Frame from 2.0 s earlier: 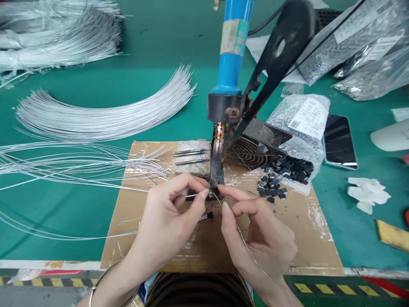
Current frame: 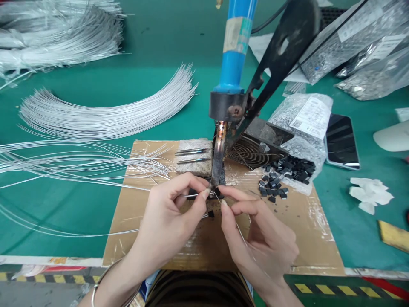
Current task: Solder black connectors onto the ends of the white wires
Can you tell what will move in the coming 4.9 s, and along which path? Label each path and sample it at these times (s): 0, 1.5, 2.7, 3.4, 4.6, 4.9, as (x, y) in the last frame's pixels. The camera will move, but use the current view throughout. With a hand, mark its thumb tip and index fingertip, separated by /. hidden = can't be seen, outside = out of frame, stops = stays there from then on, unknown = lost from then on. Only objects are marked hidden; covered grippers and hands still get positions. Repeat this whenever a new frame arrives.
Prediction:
white wire pair with black connector: (110, 184) (110, 184) (111, 190) (104, 230) (89, 254) (95, 250)
left hand: (207, 192)/(210, 200) (206, 194)/(210, 202) (205, 203)/(210, 213) (48, 203)/(49, 225) (130, 185)/(139, 181) (142, 184)/(148, 186)
right hand: (224, 208)/(225, 216) (225, 206)/(224, 214) (226, 202)/(220, 208) (221, 236)/(217, 240) (219, 232)/(213, 233) (218, 228)/(213, 232)

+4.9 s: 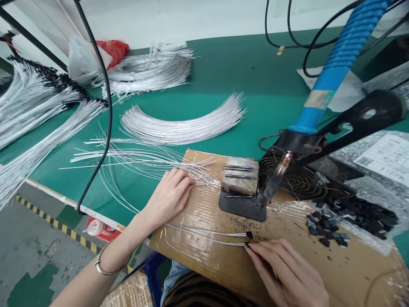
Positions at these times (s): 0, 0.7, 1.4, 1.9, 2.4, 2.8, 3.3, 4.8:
thin solder wire: hidden (279, 276) (277, 274) (298, 280) (279, 279) (270, 275) (281, 284) outside
pair of white wires: hidden hidden (125, 179) (135, 168) (149, 176) (152, 178) (167, 185) (175, 185)
left hand: (191, 184)/(193, 187) (186, 192)/(189, 193) (176, 198)/(181, 202) (186, 214)/(181, 227) (200, 214)/(197, 227) (201, 218)/(199, 234) (224, 238)/(232, 241) (240, 225)/(235, 232)
right hand: (256, 248)/(252, 249) (258, 250)/(254, 251) (258, 249)/(254, 251) (272, 253)/(265, 254) (237, 242)/(233, 247) (227, 235)/(230, 250) (237, 236)/(239, 255) (322, 242)/(316, 236)

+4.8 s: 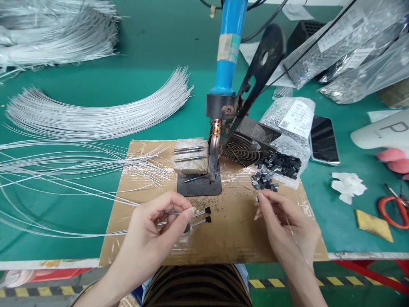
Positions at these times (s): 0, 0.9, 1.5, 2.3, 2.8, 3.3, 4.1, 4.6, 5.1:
thin solder wire: (293, 235) (259, 233) (250, 232) (250, 232) (251, 232) (251, 232) (252, 232) (251, 232) (245, 224)
pair of white wires: (99, 192) (107, 191) (113, 189) (113, 189) (115, 189) (117, 187) stops
small black connector: (257, 200) (220, 210) (209, 209) (210, 210) (210, 210) (210, 210) (210, 210) (211, 209) (211, 199)
left hand: (192, 209)/(190, 218) (196, 207)/(194, 216) (205, 209)/(204, 217) (205, 208)/(206, 217) (204, 208)/(204, 218) (206, 207)/(205, 219) (207, 206)/(205, 218) (209, 205)/(206, 216) (207, 199)/(202, 208)
right hand: (260, 197)/(257, 194) (223, 206)/(220, 207) (213, 207)/(207, 206) (213, 206)/(209, 207) (213, 207)/(209, 208) (213, 209)/(209, 209) (214, 208)/(210, 206) (216, 206)/(211, 204) (239, 205)/(232, 196)

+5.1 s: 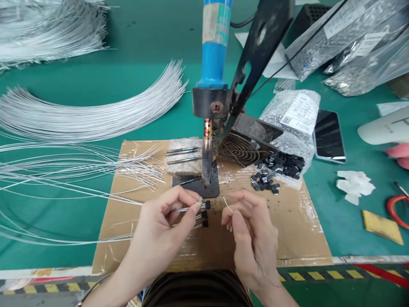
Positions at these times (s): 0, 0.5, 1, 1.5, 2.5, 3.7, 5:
pair of white wires: (99, 194) (101, 189) (99, 184) (98, 184) stops
small black connector: (206, 205) (206, 194) stops
left hand: (201, 205)/(197, 215) (201, 197)/(197, 206) (199, 192)/(198, 199) stops
right hand: (237, 210)/(229, 201) (222, 205)/(226, 218) (217, 200)/(222, 213) (220, 200)/(225, 215) (220, 201)/(226, 216) (220, 199)/(225, 214) (217, 203)/(222, 215)

